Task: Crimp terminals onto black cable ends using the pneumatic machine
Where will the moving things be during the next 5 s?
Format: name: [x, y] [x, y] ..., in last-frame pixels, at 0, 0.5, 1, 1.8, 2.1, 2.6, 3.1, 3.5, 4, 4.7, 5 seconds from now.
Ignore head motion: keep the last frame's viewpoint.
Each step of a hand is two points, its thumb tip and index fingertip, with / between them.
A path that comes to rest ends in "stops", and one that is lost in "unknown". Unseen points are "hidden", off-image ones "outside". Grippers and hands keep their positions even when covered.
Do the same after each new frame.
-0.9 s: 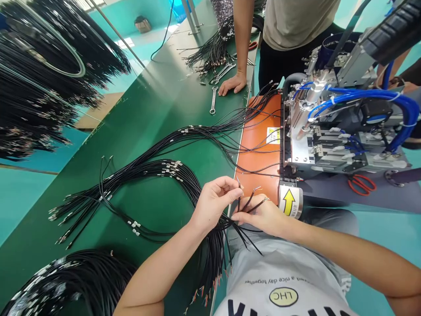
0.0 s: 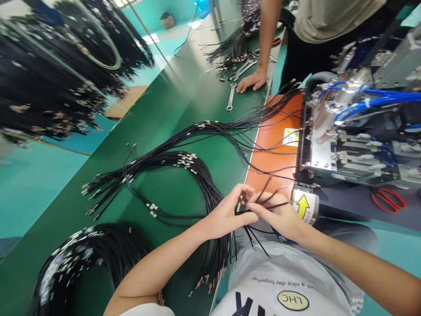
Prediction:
small bunch of black cables: [176, 219] [125, 230] [111, 218] stops
left hand: [258, 218]/[255, 195] [158, 228]/[162, 232] [277, 197]/[291, 185] [282, 192]/[292, 181] [281, 191]/[293, 180] [279, 190]/[291, 178] [279, 191]/[291, 178] [279, 188]/[290, 175] [280, 189]/[285, 185] [262, 226]/[264, 226] [262, 220]/[271, 218]
right hand: [249, 206]/[247, 211] [188, 265]/[177, 267] [306, 264]/[293, 258] [365, 244]/[356, 246] [382, 260]/[377, 263] [344, 196]/[329, 197] [344, 196]/[326, 199] [348, 208]/[330, 210] [357, 216]/[340, 218] [389, 225]/[371, 224] [358, 224]/[339, 218]

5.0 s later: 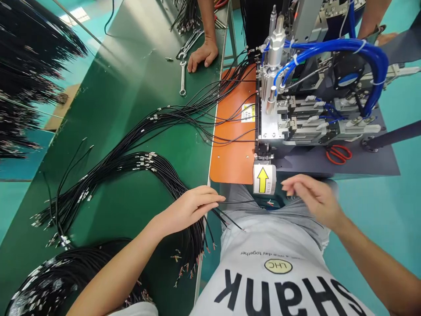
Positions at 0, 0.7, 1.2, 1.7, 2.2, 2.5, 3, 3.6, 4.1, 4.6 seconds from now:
single black cable: [210, 203] [228, 188] [225, 181] [225, 181] [227, 180] [227, 178] [227, 158] [230, 154] stops
left hand: [215, 204]/[227, 200] [273, 182]/[276, 180] [267, 168]/[266, 170] [272, 165]/[269, 166] [273, 165]/[269, 168] [269, 167]/[269, 167] [258, 155]/[266, 151] stops
right hand: [299, 185]/[287, 184] [283, 176]/[281, 174] [274, 169]/[272, 169] [270, 170]/[269, 171] [275, 166]/[273, 167] [276, 165]/[276, 168] [275, 151]/[276, 155] stops

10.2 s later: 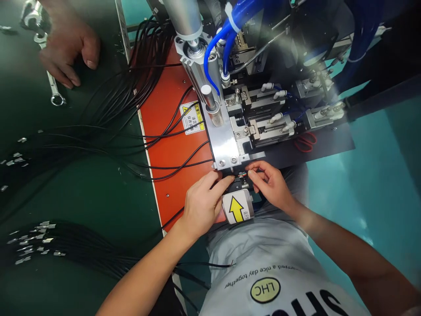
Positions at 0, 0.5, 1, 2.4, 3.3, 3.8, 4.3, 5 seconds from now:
single black cable: [174, 217] [173, 216] [174, 219] [146, 223] [132, 193] [86, 233] [86, 233] [31, 224]
left hand: [221, 187]/[233, 178] [222, 186]/[233, 178] [223, 190]/[235, 179] [202, 221]/[208, 199] [199, 188]/[203, 166] [187, 295]/[179, 298] outside [45, 226]/[49, 228]
right hand: [248, 173]/[246, 173] [242, 172]/[246, 174] [245, 173]/[245, 176] [269, 189]/[263, 182] [281, 193]/[275, 185] unknown

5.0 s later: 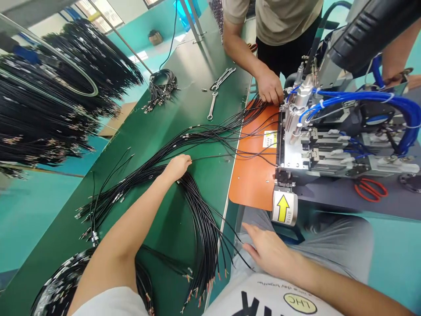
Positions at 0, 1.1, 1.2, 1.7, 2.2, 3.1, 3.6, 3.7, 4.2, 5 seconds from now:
single black cable: [192, 159] [212, 186] [228, 193] [244, 187] [251, 188] [248, 189] [244, 193] [243, 193] [243, 194] [247, 194]
left hand: [193, 163]/[192, 165] [215, 190]/[215, 192] [229, 192]/[229, 196] [281, 197]/[281, 194] [295, 196]/[299, 198] [297, 190]/[295, 190] [294, 187]/[292, 189] stops
right hand: [247, 244]/[243, 224] [259, 244]/[252, 217] [262, 240]/[260, 208] [295, 206]/[295, 201] [307, 197]/[303, 194] [296, 194]/[297, 196] [293, 192]/[294, 196] [293, 192]/[293, 195] [297, 191]/[297, 191] [295, 193]/[295, 195]

